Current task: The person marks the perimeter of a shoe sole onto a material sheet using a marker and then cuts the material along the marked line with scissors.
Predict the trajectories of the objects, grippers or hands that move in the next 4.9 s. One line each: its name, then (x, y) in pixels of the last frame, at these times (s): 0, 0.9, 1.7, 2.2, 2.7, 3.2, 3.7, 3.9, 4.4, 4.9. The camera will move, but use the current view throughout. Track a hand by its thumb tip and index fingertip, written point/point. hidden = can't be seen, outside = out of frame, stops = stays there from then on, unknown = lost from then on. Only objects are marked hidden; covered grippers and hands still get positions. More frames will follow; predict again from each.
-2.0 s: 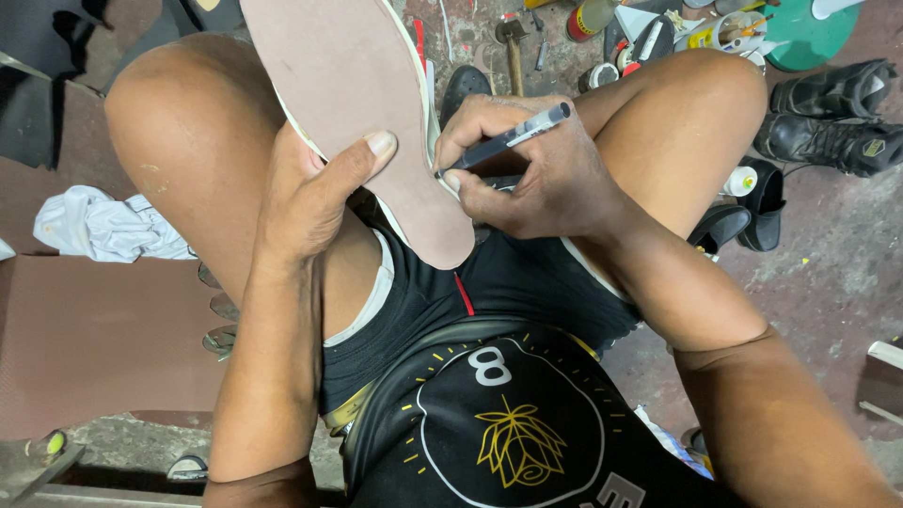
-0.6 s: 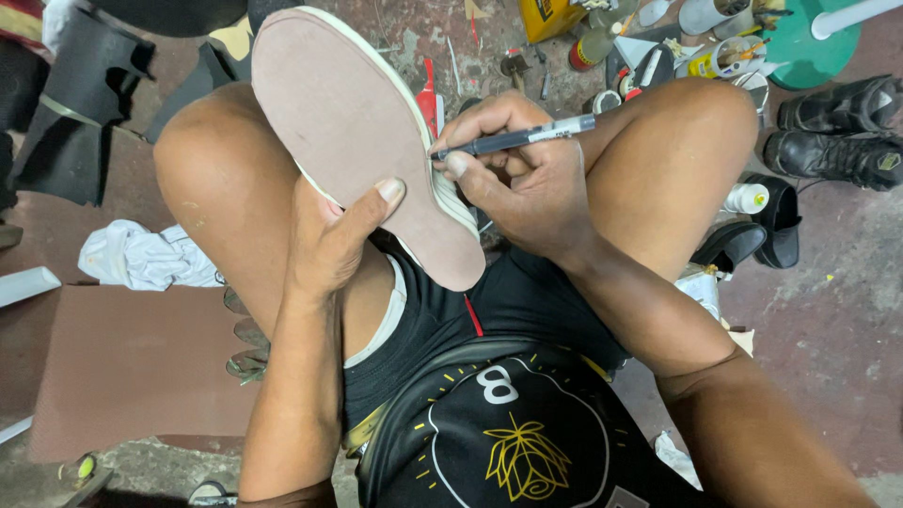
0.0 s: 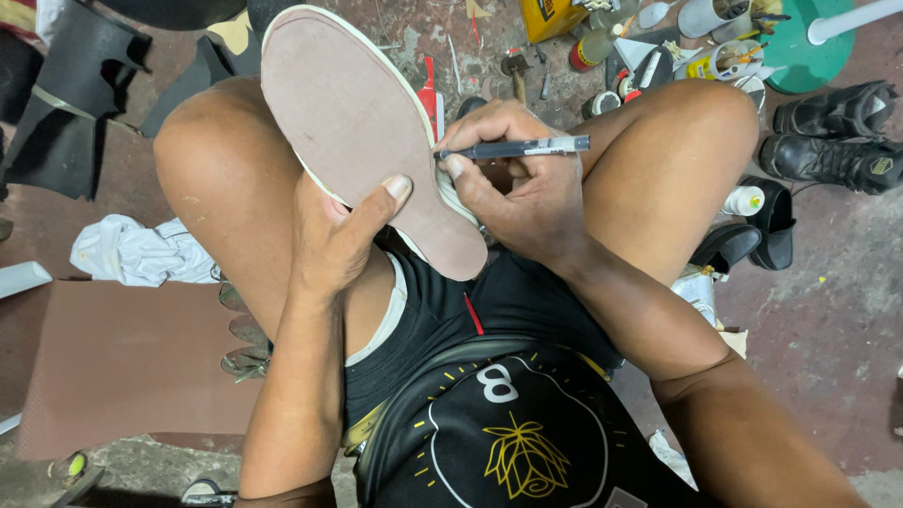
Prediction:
pinkish-brown sole sheet: (370, 138) (356, 136) (353, 131) (318, 125) (369, 162) (432, 157) (498, 232) (496, 245) (465, 241) (465, 219)
white sneaker: (442, 176) (431, 162) (435, 163) (389, 83) (401, 83) (440, 80) (465, 175) (458, 202) (492, 181) (480, 158)
black marker pen: (514, 148) (511, 180) (519, 174) (572, 182) (568, 163) (565, 144) (561, 126) (544, 140) (610, 123) (619, 159)
left hand: (398, 189)/(382, 137) (387, 185)/(369, 122) (387, 182)/(368, 117) (357, 152)/(320, 94) (396, 168)/(377, 121) (430, 196)/(421, 156) (464, 238)/(405, 143) (507, 214)/(465, 100) (452, 193)/(430, 125) (447, 183)/(408, 107)
right hand: (453, 165)/(452, 145) (462, 205)/(462, 194) (471, 208)/(473, 201) (550, 189)/(541, 183) (461, 182)/(441, 134) (505, 154)/(509, 84) (518, 208)/(502, 136) (513, 220)/(518, 162) (623, 87)/(578, 135) (568, 183)/(579, 157)

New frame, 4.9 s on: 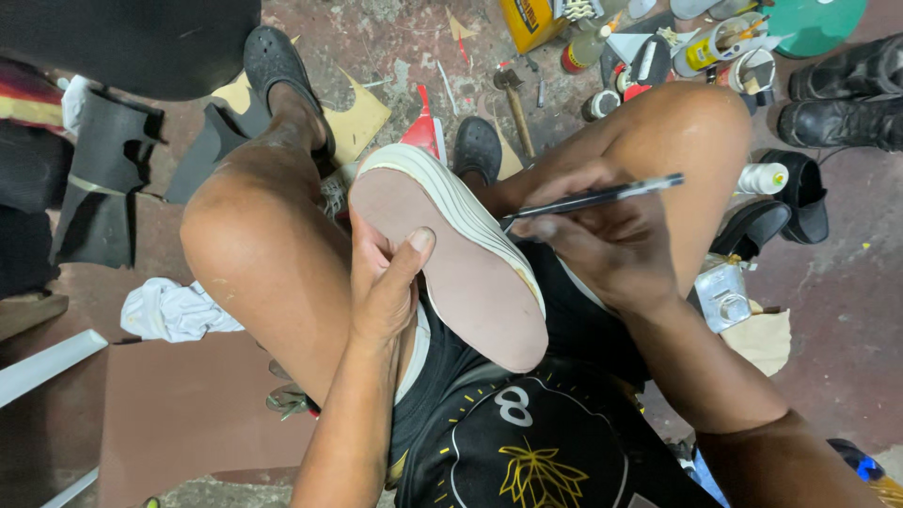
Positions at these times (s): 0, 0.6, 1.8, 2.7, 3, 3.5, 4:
pinkish-brown sole sheet: (451, 268) (450, 260) (451, 259) (451, 253) (452, 255) (450, 249) (448, 248)
white sneaker: (459, 207) (457, 209) (436, 190) (430, 176) (431, 178) (432, 173) (436, 180)
black marker pen: (593, 198) (539, 171) (521, 187) stops
left hand: (426, 241)/(385, 165) (423, 234)/(375, 159) (426, 236)/(359, 157) (435, 228)/(356, 158) (438, 227)/(356, 156) stops
right hand: (546, 225)/(552, 199) (488, 195)/(492, 179) (473, 210)/(473, 188) (463, 206)/(467, 192) (464, 210)/(469, 192) (465, 205)/(466, 192) (471, 211)/(472, 199)

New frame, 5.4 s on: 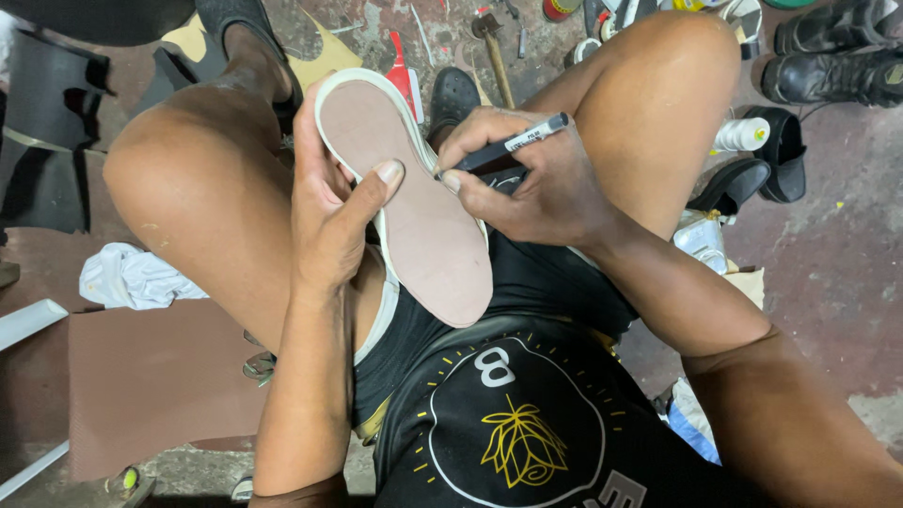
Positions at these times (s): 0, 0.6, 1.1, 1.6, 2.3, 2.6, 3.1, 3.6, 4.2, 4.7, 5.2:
pinkish-brown sole sheet: (412, 205) (407, 207) (408, 208) (410, 207) (412, 211) (409, 206) (403, 205) (404, 204) (408, 207) (402, 210) (396, 194)
white sneaker: (423, 148) (426, 158) (421, 152) (415, 144) (425, 163) (418, 147) (422, 157) (426, 160) (430, 165) (432, 175) (425, 162)
black marker pen: (504, 147) (512, 165) (507, 156) (491, 134) (489, 114) (494, 132) (507, 154) (513, 163) (514, 165) (546, 153) (485, 166)
left hand: (395, 175)/(337, 81) (395, 175)/(345, 80) (392, 173)/(343, 80) (390, 172)/(334, 78) (395, 178)/(337, 82) (391, 174)/(336, 81) (388, 172)/(330, 86) (388, 172)/(332, 83) (395, 176)/(342, 83) (385, 175)/(336, 84) (358, 151)/(312, 73)
right hand: (450, 179)/(450, 164) (465, 197)/(463, 185) (452, 188)/(449, 175) (435, 165)/(438, 150) (426, 144)/(430, 125) (437, 165)/(440, 151) (458, 188)/(452, 178) (465, 195)/(460, 186) (459, 200)/(459, 188) (500, 190)/(497, 186) (441, 235)/(442, 189)

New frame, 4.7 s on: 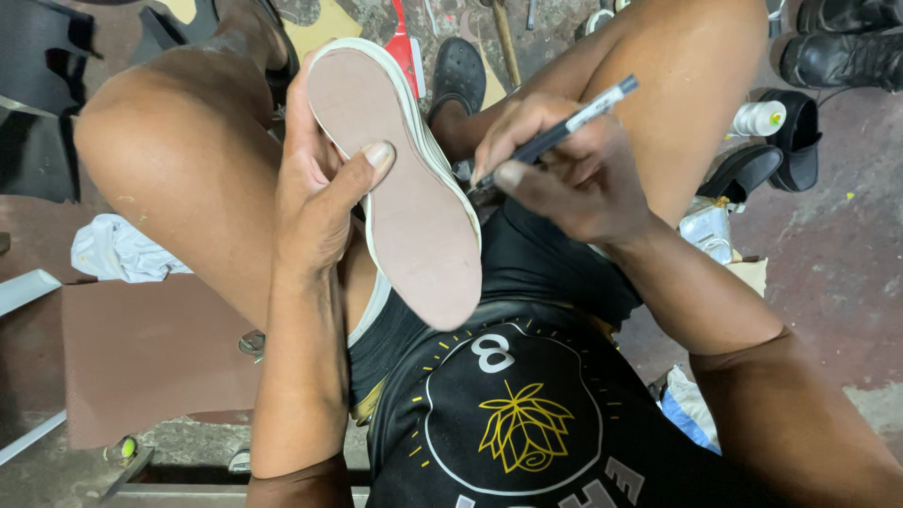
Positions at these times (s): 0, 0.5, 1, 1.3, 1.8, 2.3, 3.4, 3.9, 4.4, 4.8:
pinkish-brown sole sheet: (404, 193) (397, 177) (398, 160) (392, 169) (394, 167) (432, 189) (287, 76) (300, 75) (309, 53) outside
white sneaker: (435, 158) (425, 165) (322, 259) (399, 245) (412, 169) hidden (708, 61) (674, 56) (698, 38) (698, 38)
black marker pen: (555, 135) (489, 149) (493, 130) (488, 130) (491, 139) (597, 63) hidden hidden (574, 63) hidden
left hand: (386, 157)/(335, 59) (358, 130)/(310, 47) (234, 111)/(301, 32) (326, 127)/(293, 36) (339, 106)/(321, 75) (376, 156)/(355, 67) (198, 4)/(229, 4) outside outside outside
right hand: (506, 174)/(502, 169) (443, 220)/(445, 173) (442, 200)/(481, 172) (435, 203)/(476, 171) (435, 198)/(458, 168) (516, 149)/(547, 137) (668, 81)/(689, 87) (686, 79)/(662, 93) (558, 73)/(563, 83) (555, 42)/(564, 45)

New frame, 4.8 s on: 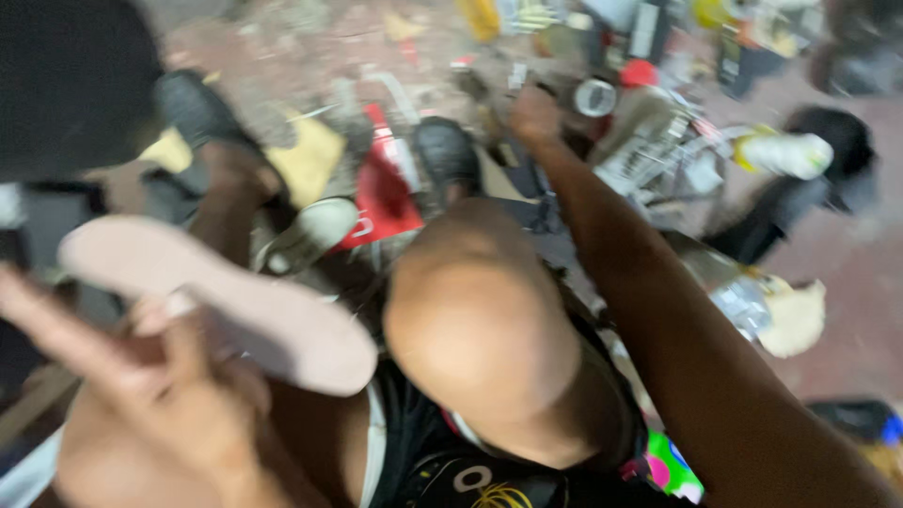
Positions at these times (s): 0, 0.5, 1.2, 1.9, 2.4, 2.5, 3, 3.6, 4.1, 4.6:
pinkish-brown sole sheet: (226, 301) (246, 298) (302, 297) (236, 289) (143, 455) (111, 488) outside outside outside outside
black marker pen: hidden hidden hidden hidden (203, 340) (186, 377) (246, 490) outside outside (553, 113)
translucent pen cap: hidden hidden hidden (294, 14) (174, 338) (163, 370) (201, 404) (195, 444) (63, 501) (536, 81)
left hand: (181, 312)/(58, 287) (211, 311)/(160, 265) (276, 265)/(228, 232) (178, 259)/(179, 208) (148, 454)/(130, 350) (126, 489)/(94, 385) outside/(141, 450) outside outside outside/(74, 418)
right hand: (501, 99)/(512, 98) (493, 100)/(522, 80) (479, 97)/(498, 84) (334, 77)/(348, 67) (198, 410)/(157, 378) (177, 452)/(149, 413) outside outside outside (563, 142)/(573, 129)

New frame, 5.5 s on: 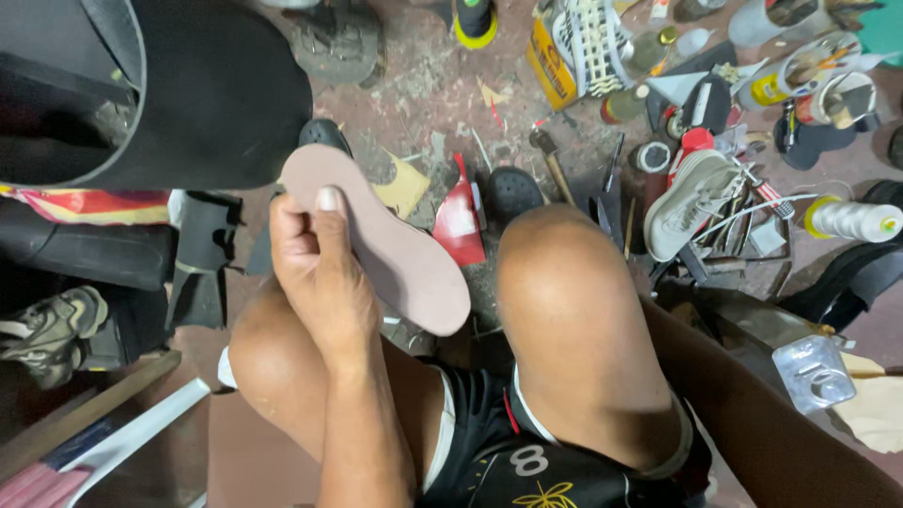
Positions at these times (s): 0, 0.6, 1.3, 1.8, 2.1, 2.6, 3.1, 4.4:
pinkish-brown sole sheet: (378, 240) (333, 265) (316, 303) (380, 218) (352, 223) (341, 217) (335, 222) (328, 225)
large black-handled scissors: (604, 219) (548, 199) (420, 153) (456, 141) (466, 189) (456, 231) (452, 221) (449, 214)
left hand: (326, 197)/(329, 199) (247, 226)/(263, 229) (186, 235)/(224, 241) (384, 214)/(384, 206) (351, 213)/(355, 199) (345, 209)/(341, 212) (338, 208)/(335, 214) (329, 214)/(333, 194)
right hand: (605, 183)/(613, 184) (611, 274)/(605, 271) (428, 290)/(433, 262) (453, 249)/(469, 235) (495, 295)/(514, 271) (481, 326)/(512, 287) (477, 322)/(513, 283) (470, 313)/(512, 279)

